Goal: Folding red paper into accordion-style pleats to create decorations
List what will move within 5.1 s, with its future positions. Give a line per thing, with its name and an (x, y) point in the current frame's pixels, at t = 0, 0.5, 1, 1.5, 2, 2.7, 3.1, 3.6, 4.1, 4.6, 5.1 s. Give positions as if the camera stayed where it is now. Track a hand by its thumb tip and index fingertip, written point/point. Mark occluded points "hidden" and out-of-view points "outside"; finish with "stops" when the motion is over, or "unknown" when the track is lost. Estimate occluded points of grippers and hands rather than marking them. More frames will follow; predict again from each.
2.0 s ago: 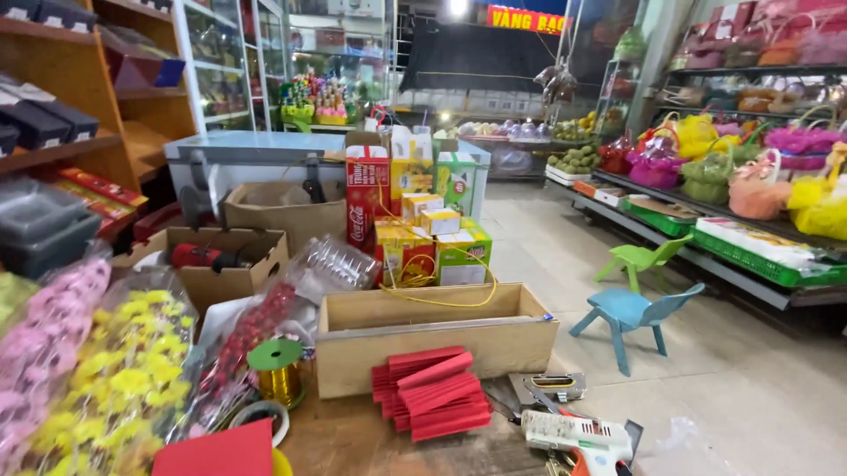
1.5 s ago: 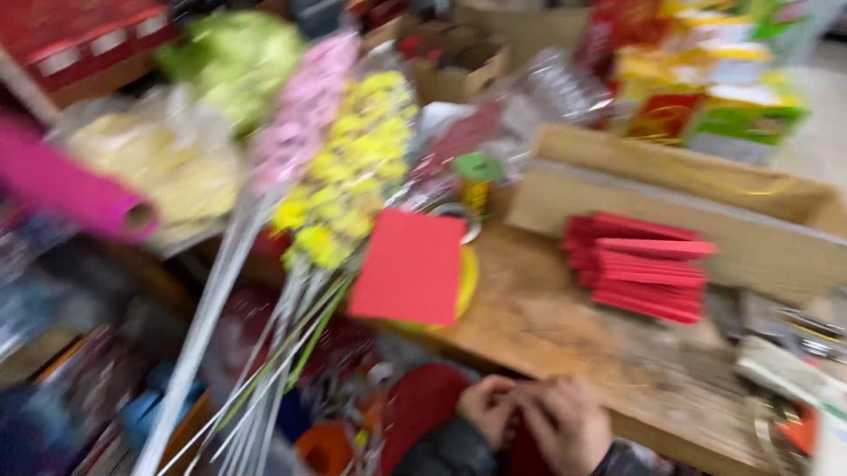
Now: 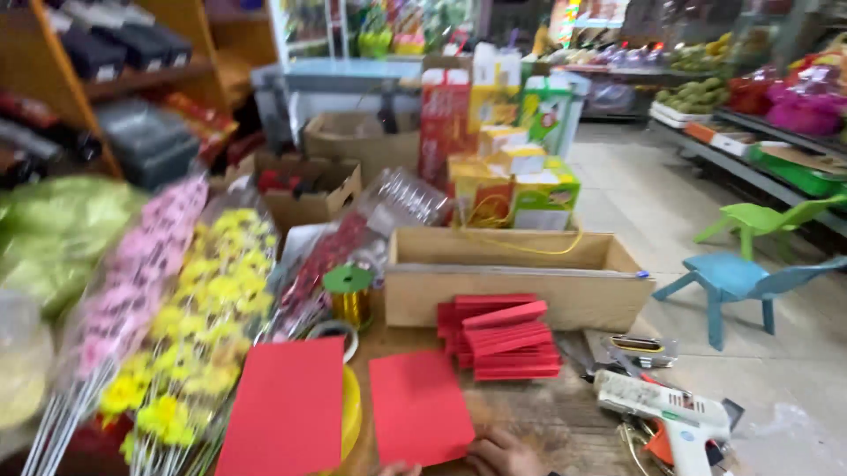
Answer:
red paper sheet: (420, 407) (434, 394) (428, 407) (426, 400) (423, 401) (416, 398) (415, 397) (421, 396) (414, 397) stops
right hand: (466, 456)/(464, 453) (458, 454)/(456, 441) (447, 464)/(451, 459) (447, 447)/(448, 449) (451, 455)/(450, 439) outside/(450, 456) outside/(449, 457) outside/(454, 458) outside/(453, 458) outside/(454, 455) outside/(475, 430)

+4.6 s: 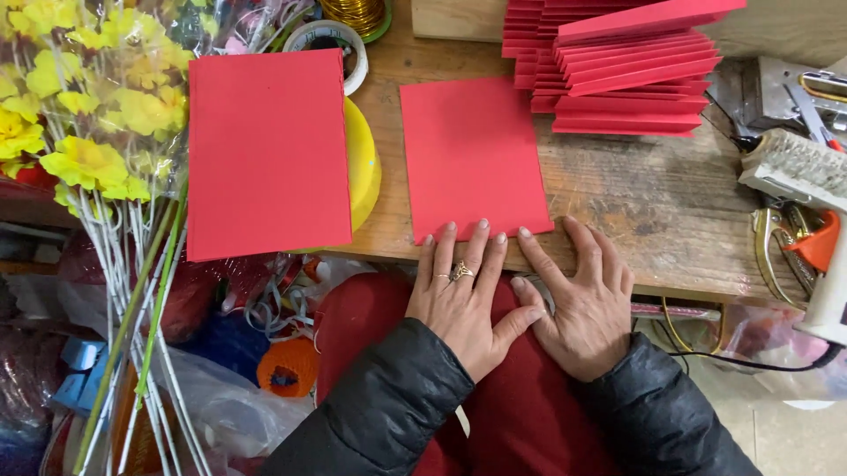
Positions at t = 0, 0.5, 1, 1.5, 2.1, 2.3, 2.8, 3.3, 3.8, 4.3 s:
left hand: (538, 317)/(500, 237) (539, 317)/(501, 236) (543, 316)/(501, 233) (544, 312)/(499, 234) (543, 309)/(500, 237) (541, 308)/(498, 236) (556, 304)/(506, 226) (511, 301)/(459, 232) (452, 297)/(406, 241) (449, 300)/(399, 238)
right hand: (518, 284)/(521, 235) (542, 262)/(558, 206) (544, 220)/(552, 219) (542, 221)/(553, 222) (521, 268)/(506, 229) (541, 263)/(527, 229) (550, 263)/(537, 228) (550, 263)/(540, 227) (553, 263)/(546, 228) (556, 264)/(571, 221)

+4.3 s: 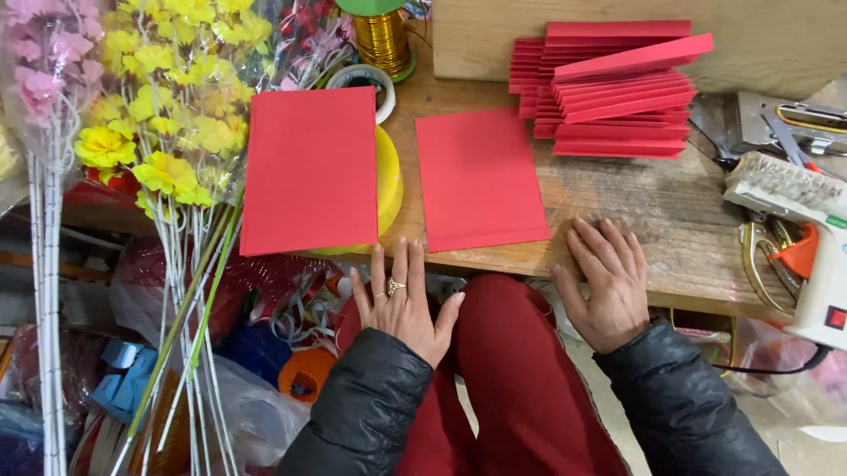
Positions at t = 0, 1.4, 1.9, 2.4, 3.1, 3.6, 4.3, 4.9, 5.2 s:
red paper sheet: (480, 180) (530, 229) (486, 215) (482, 191) (483, 195) stops
left hand: (460, 298)/(418, 242) (531, 370)/(510, 335) (482, 286)/(490, 269) (472, 245)/(473, 235) (480, 261)/(471, 255) (486, 297)/(474, 257) (516, 318)/(474, 260) (516, 317)/(474, 261) (558, 320)/(510, 247)
right hand: (556, 269)/(568, 230) (554, 296)/(541, 275) (520, 270)/(507, 255) (523, 241)/(526, 232) (524, 251)/(522, 242) (520, 280)/(514, 256) (494, 292)/(490, 256) (534, 286)/(530, 262) (540, 291)/(535, 259)

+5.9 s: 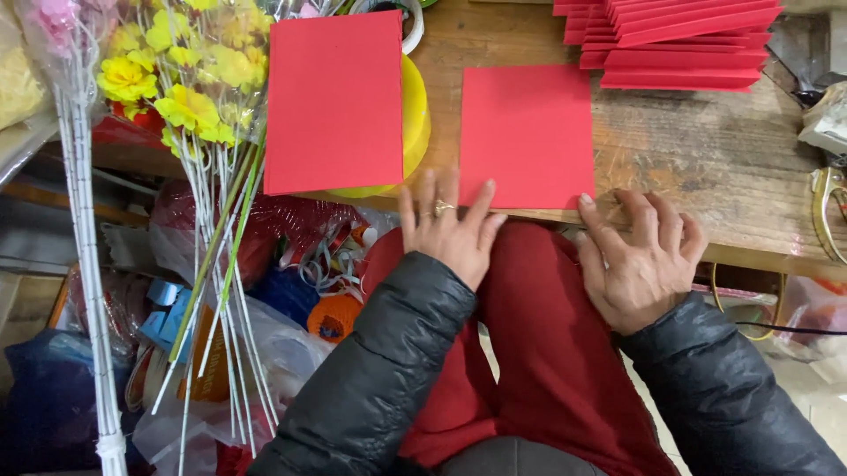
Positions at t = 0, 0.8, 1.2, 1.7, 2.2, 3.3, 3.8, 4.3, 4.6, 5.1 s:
red paper sheet: (527, 136) (528, 135) (526, 133) (541, 203) (552, 148) (527, 137) (527, 138) (525, 140) stops
left hand: (502, 215)/(489, 182) (497, 246)/(462, 188) (467, 229)/(460, 187) unknown
right hand: (581, 235)/(582, 202) (581, 235)/(586, 200) (589, 248)/(609, 197) (641, 221)/(617, 214) (662, 239)/(642, 191) (562, 193)/(553, 184) (568, 196)/(560, 182) (578, 206)/(577, 192) (577, 205)/(574, 193) (570, 232)/(566, 206)

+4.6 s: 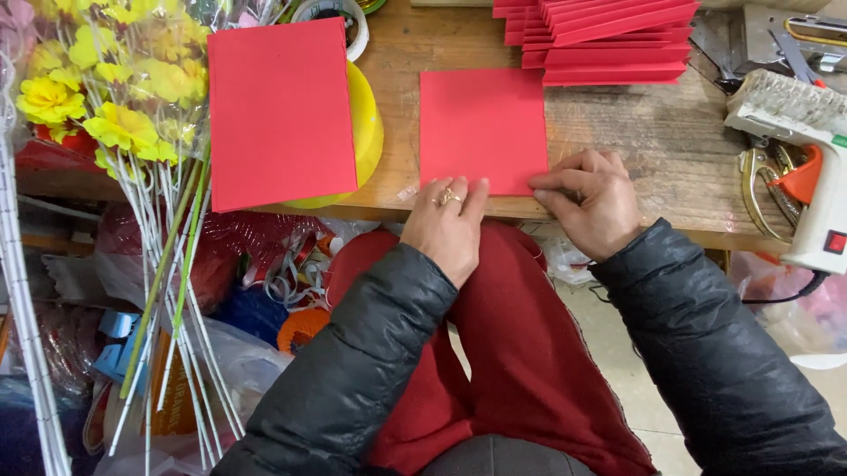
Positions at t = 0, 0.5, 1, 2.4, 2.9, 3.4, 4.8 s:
red paper sheet: (483, 131) (479, 134) (481, 136) (481, 137) (473, 137) (476, 139) (535, 408)
left hand: (484, 213)/(487, 184) (535, 264)/(486, 195) (533, 265)/(488, 196) (557, 255)/(501, 187) (544, 246)/(481, 185) (474, 239)/(412, 193) (429, 420)/(380, 357)
right hand: (538, 191)/(534, 179) (534, 217)/(527, 192) (537, 219)/(539, 186) (555, 234)/(546, 196) (552, 231)/(546, 192) (556, 234)/(546, 193) outside/(698, 430)

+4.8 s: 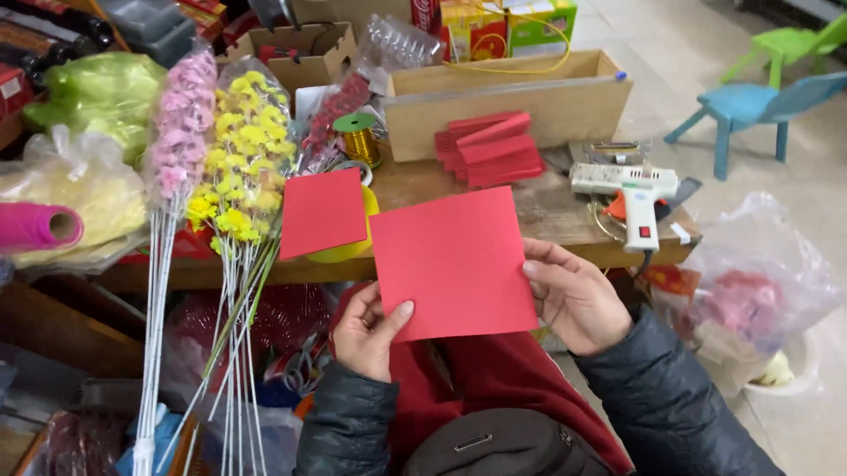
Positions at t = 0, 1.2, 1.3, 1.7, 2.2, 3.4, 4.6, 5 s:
red paper sheet: (453, 264) (468, 342) (468, 343) (470, 356) (474, 370) (499, 356) (497, 318) (500, 322)
left hand: (410, 306)/(383, 281) (431, 294)/(416, 281) (431, 297)/(416, 283) (435, 306)/(422, 289) (418, 330)/(424, 289) (477, 318)/(486, 304) (478, 314)/(486, 288) (480, 313)/(481, 294)
right hand: (524, 269)/(512, 247) (513, 275)/(521, 251) (512, 277)/(521, 252) (503, 295)/(511, 269) (517, 302)/(512, 306) (512, 311)/(509, 289) (510, 303)/(509, 272) (518, 309)/(515, 287)

